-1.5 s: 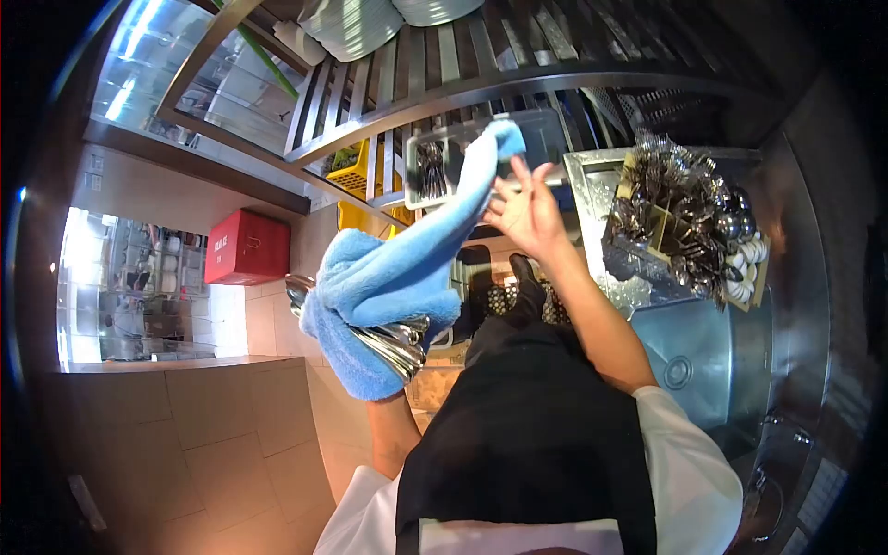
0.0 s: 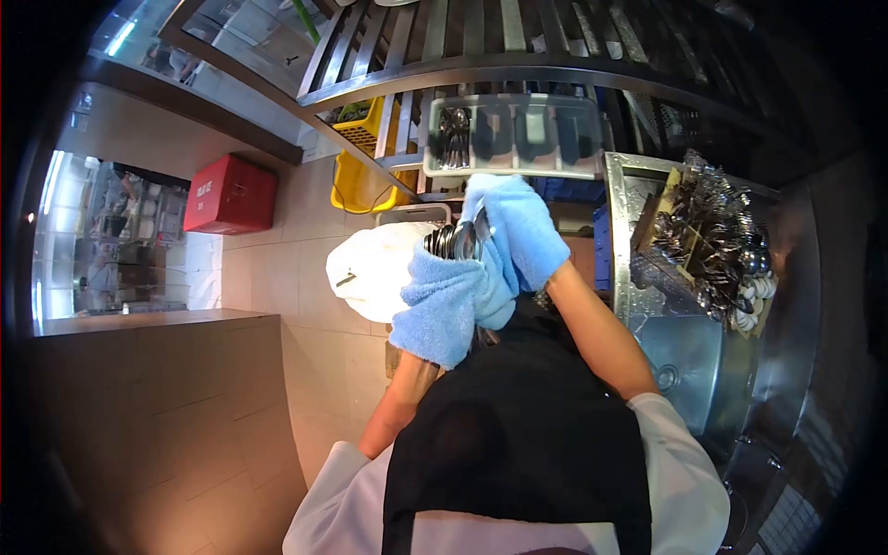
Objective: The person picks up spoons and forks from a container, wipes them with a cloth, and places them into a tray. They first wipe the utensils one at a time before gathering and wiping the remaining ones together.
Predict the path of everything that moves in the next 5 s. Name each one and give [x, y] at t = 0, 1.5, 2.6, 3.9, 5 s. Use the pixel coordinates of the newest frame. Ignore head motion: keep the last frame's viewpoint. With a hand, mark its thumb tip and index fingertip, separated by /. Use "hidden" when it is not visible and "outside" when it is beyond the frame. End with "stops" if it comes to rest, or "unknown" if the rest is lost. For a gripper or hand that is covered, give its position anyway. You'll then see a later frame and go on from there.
blue cloth: [479, 275] [456, 181] [473, 185] [468, 206] [480, 203]
bunch of metal spoons: [455, 250] [441, 148] [456, 171] stops
left hand: [462, 279]/[475, 273] [446, 171]/[444, 168] [470, 209]/[471, 203] [467, 218]/[470, 206] [469, 215]/[470, 196]
right hand: [498, 223]/[494, 212] [484, 154]/[492, 154] [491, 141]/[491, 140] [488, 174]/[494, 174] [483, 171]/[485, 172]

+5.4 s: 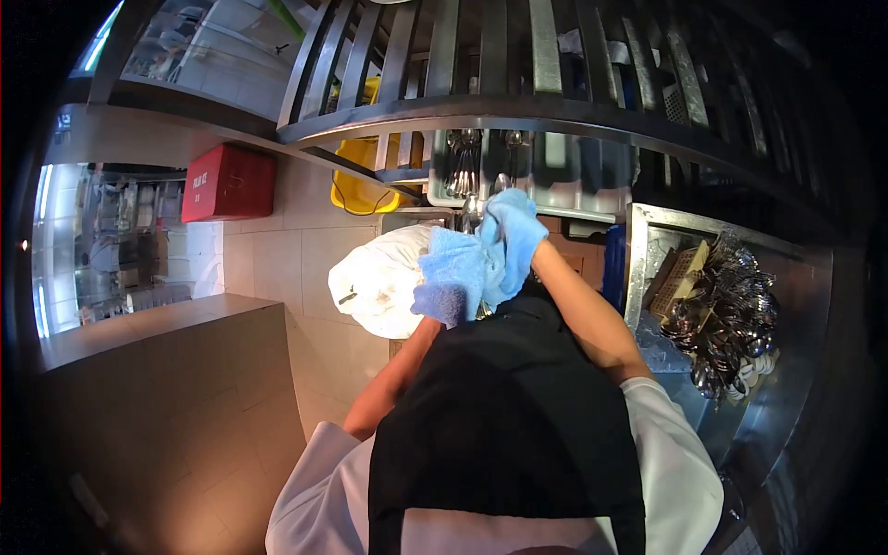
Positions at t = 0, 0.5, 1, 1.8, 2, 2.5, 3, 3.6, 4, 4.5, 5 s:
blue cloth: [481, 261] [476, 252] [479, 259] [486, 251] [485, 254] [482, 263] [490, 250] [483, 260] [491, 246] [485, 237] [495, 233]
bunch of metal spoons: [466, 226] [461, 221] [459, 225] [465, 215] [473, 213] [466, 224] [467, 218] [462, 225] [471, 202] [463, 195] [480, 196]
left hand: [474, 276]/[475, 253] [470, 276]/[472, 254] [469, 275]/[471, 253] [469, 272]/[473, 248] [474, 272]/[479, 248] [467, 280]/[474, 257] [471, 276]/[476, 255] [463, 277]/[462, 260] [471, 260]/[472, 242] stops
right hand: [486, 231]/[494, 232] [490, 191]/[494, 204] [484, 224]/[485, 231] [491, 205]/[487, 213] [494, 217]/[496, 227] [488, 234]/[490, 227] [498, 195]/[499, 210] [485, 240]/[487, 226] [490, 208]/[499, 210] [488, 213]/[497, 207] [502, 201]/[505, 193]

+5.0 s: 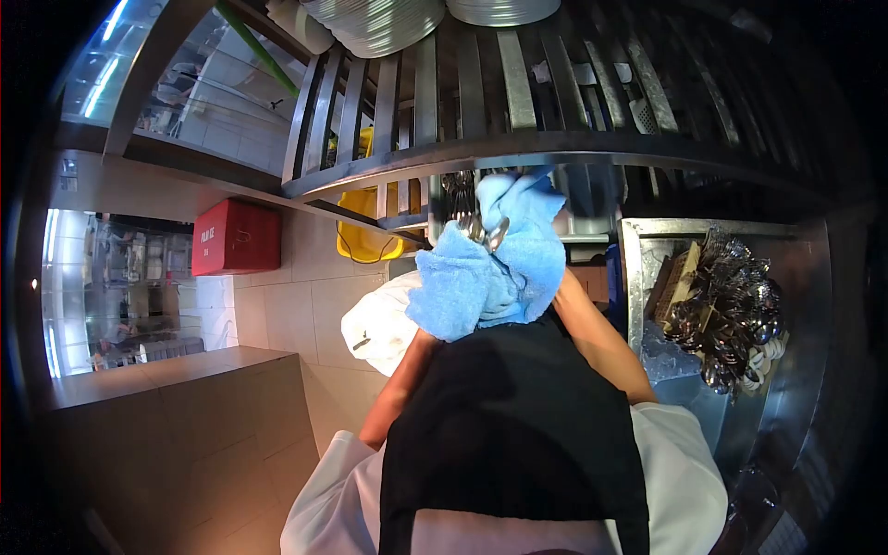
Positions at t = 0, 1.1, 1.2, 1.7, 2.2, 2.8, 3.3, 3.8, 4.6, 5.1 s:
blue cloth: [493, 266] [473, 286] [473, 291] [476, 282] [477, 280] [473, 284] [472, 285] [489, 282] [486, 290] [490, 279]
bunch of metal spoons: [476, 233] [454, 259] [453, 257] [467, 245] [473, 238] [464, 244] [467, 255] [473, 244] [474, 255] [481, 249]
left hand: [470, 292]/[470, 272] [469, 300]/[462, 285] [459, 300]/[452, 291] [479, 287]/[473, 269] [473, 294]/[472, 278] [467, 291]/[469, 282] [459, 297]/[459, 289] [473, 297]/[473, 288] [477, 301]/[475, 294] [484, 298]/[482, 291]
right hand: [495, 235]/[497, 228] [482, 252]/[481, 257] [480, 250]/[477, 254] [489, 239]/[495, 234] [488, 249]/[493, 248] [492, 249]/[490, 248] [478, 246]/[480, 245] [495, 242]/[499, 244] [488, 256]/[489, 260] [498, 237]/[501, 236]

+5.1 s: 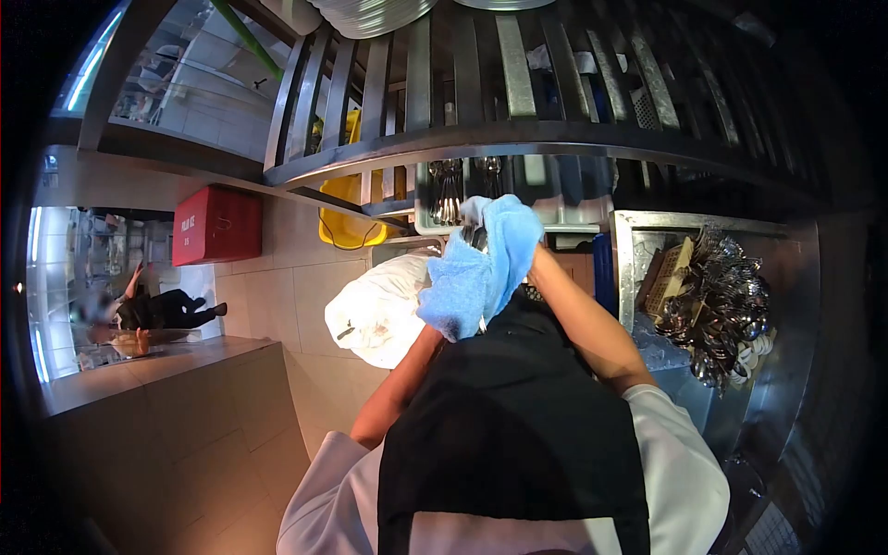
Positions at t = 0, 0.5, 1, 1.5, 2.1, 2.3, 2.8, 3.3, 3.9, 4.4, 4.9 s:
bunch of metal spoons: [472, 239] [454, 241] [467, 222] [453, 230] [467, 224] [468, 222] [464, 233] [458, 232] [456, 231] [448, 232] [387, 236]
left hand: [475, 289]/[472, 281] [466, 280]/[463, 275] [477, 263]/[473, 258] [464, 265]/[459, 262] [472, 265]/[472, 245] [475, 275]/[475, 257] [467, 276]/[464, 268] [459, 273]/[454, 265] [467, 269]/[462, 257] [473, 281]/[445, 266] [419, 273]/[401, 257]
right hand: [489, 226]/[492, 224] [481, 236]/[474, 238] [480, 236]/[489, 234] [482, 222]/[490, 219] [479, 222]/[487, 222] [478, 214]/[488, 214] [475, 232]/[481, 236] [476, 246]/[475, 248] [474, 232]/[477, 236] [499, 246]/[491, 239] [544, 193]/[525, 180]

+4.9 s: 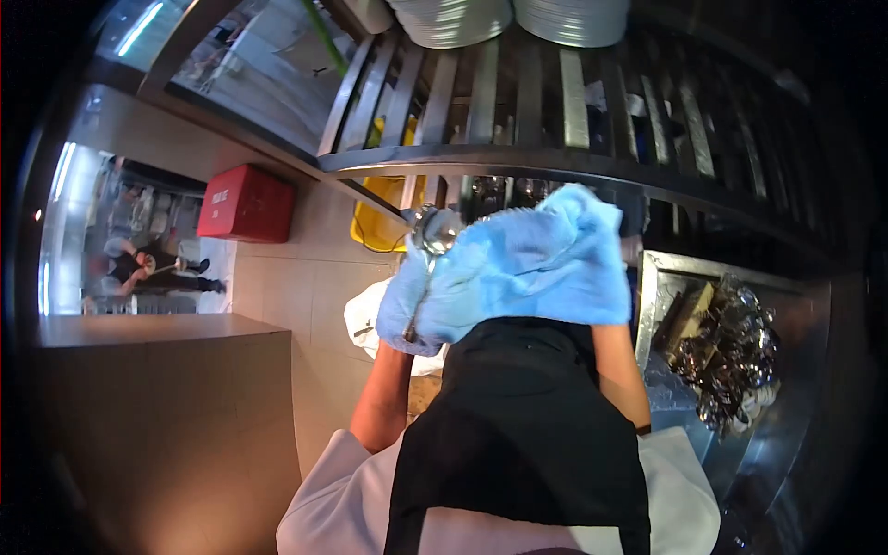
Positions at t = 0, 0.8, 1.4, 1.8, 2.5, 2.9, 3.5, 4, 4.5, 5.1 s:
blue cloth: [511, 271] [491, 276] [482, 300] [487, 296] [516, 271] [529, 284] [494, 281] [493, 288] stops
bunch of metal spoons: [434, 239] [501, 233] [493, 256] [490, 249] [451, 236] [435, 235] [503, 230] [501, 241] [503, 236] [493, 255]
left hand: [460, 279]/[443, 261] [502, 301]/[506, 270] [496, 287]/[493, 279] [498, 283]/[494, 282] [441, 242]/[465, 260] [459, 277]/[465, 262] [506, 295]/[513, 275] [499, 302]/[505, 287] [493, 296]/[494, 285] [496, 283]/[490, 278]
right hand: [588, 222]/[572, 207] [518, 214]/[516, 224] [505, 261]/[498, 269] [510, 244]/[503, 248] [578, 270]/[571, 239] [627, 261]/[636, 254] [512, 246]/[514, 246] [518, 236]/[511, 232] [523, 230]/[520, 235] [517, 224]/[506, 242]

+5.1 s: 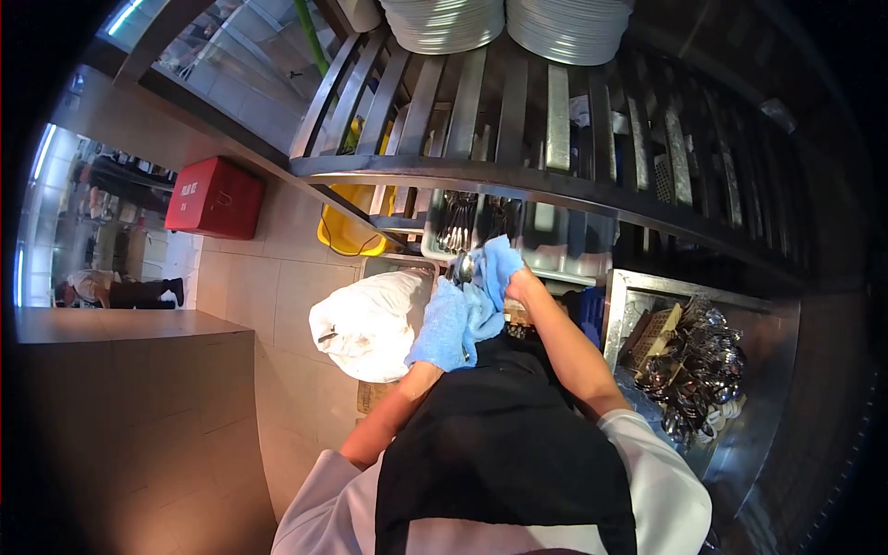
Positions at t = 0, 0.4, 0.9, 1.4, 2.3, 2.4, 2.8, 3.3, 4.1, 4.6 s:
blue cloth: [463, 305] [466, 308] [468, 311] [473, 312] [470, 309] [459, 320] [464, 318] [464, 319] [463, 318] [445, 321]
bunch of metal spoons: [463, 269] [472, 271] [461, 277] [483, 270] [475, 264] [472, 270] [463, 272] [466, 274] hidden hidden
left hand: [465, 298]/[459, 292] [485, 317]/[477, 302] [471, 332]/[468, 315] [498, 310]/[501, 300] [481, 330]/[480, 319] [473, 312]/[473, 305] [478, 329]/[477, 304] [471, 322]/[471, 301] [469, 331]/[471, 304] [452, 295]/[467, 288]
right hand: [488, 238]/[476, 255] [490, 257]/[474, 268] [487, 250]/[476, 263] [498, 267]/[492, 268] [499, 266]/[491, 265] [486, 281]/[477, 285] [484, 272]/[475, 270] [485, 266]/[476, 272] [473, 272]/[466, 273] [459, 269]/[454, 277]

